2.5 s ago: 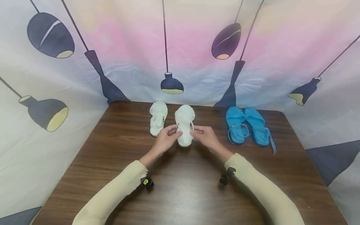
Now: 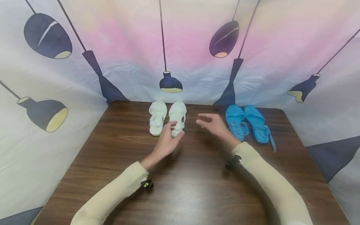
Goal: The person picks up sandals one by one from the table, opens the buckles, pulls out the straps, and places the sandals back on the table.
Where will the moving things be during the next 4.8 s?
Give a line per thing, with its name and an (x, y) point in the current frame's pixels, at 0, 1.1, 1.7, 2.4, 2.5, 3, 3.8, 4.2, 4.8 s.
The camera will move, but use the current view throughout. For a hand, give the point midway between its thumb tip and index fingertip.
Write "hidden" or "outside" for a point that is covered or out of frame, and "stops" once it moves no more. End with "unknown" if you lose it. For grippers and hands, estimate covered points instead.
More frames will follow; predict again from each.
blue sandal: (236, 122) (236, 122) (236, 123) (236, 123) (234, 124) (228, 128) (211, 135) (205, 146) (204, 156)
left hand: (175, 126) (222, 123) (229, 124) (229, 125) (228, 126) (220, 127) (203, 139) (196, 151) (195, 163)
right hand: (192, 118) (240, 121) (240, 123) (239, 123) (237, 123) (232, 124) (216, 135) (209, 147) (206, 158)

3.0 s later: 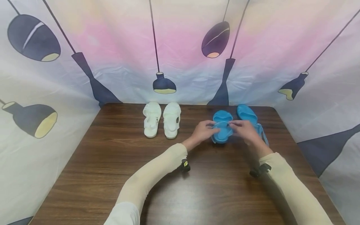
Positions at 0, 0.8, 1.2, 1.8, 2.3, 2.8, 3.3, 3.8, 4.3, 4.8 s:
blue sandal: (222, 127) (205, 135) (199, 146) (198, 155) stops
left hand: (214, 126) (197, 139) (191, 151) (190, 163) (186, 162) (183, 164) stops
right hand: (225, 123) (210, 135) (203, 147) (201, 158) (194, 156) (186, 160) (186, 162) stops

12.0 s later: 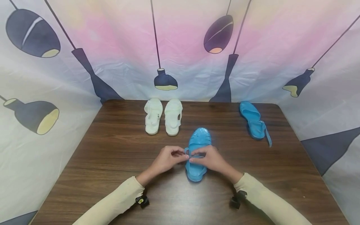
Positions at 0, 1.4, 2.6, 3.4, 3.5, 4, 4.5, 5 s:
left hand: (183, 156) (174, 156) (187, 157) stops
right hand: (185, 158) (185, 158) (190, 157) (190, 157) (192, 157) (194, 156) (188, 157) (193, 157)

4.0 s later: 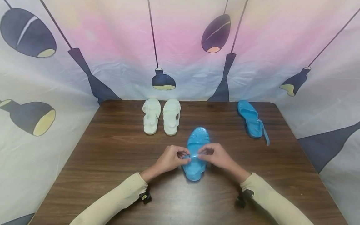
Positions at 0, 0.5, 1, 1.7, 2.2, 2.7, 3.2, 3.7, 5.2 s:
right hand: (193, 156) (187, 157) (192, 156) (194, 151) (188, 157) (189, 160) (197, 156) (202, 153) (201, 140)

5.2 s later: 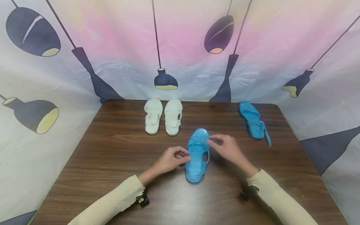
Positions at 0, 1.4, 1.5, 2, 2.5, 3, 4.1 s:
blue sandal: (197, 155) (198, 155) (199, 155) (205, 146) (215, 135) (225, 128) (234, 118)
left hand: (185, 157) (187, 160) (188, 160) (194, 152) (203, 139) (214, 130) (226, 119)
right hand: (203, 140) (200, 161) (201, 161) (208, 153) (218, 140) (230, 131) (262, 119)

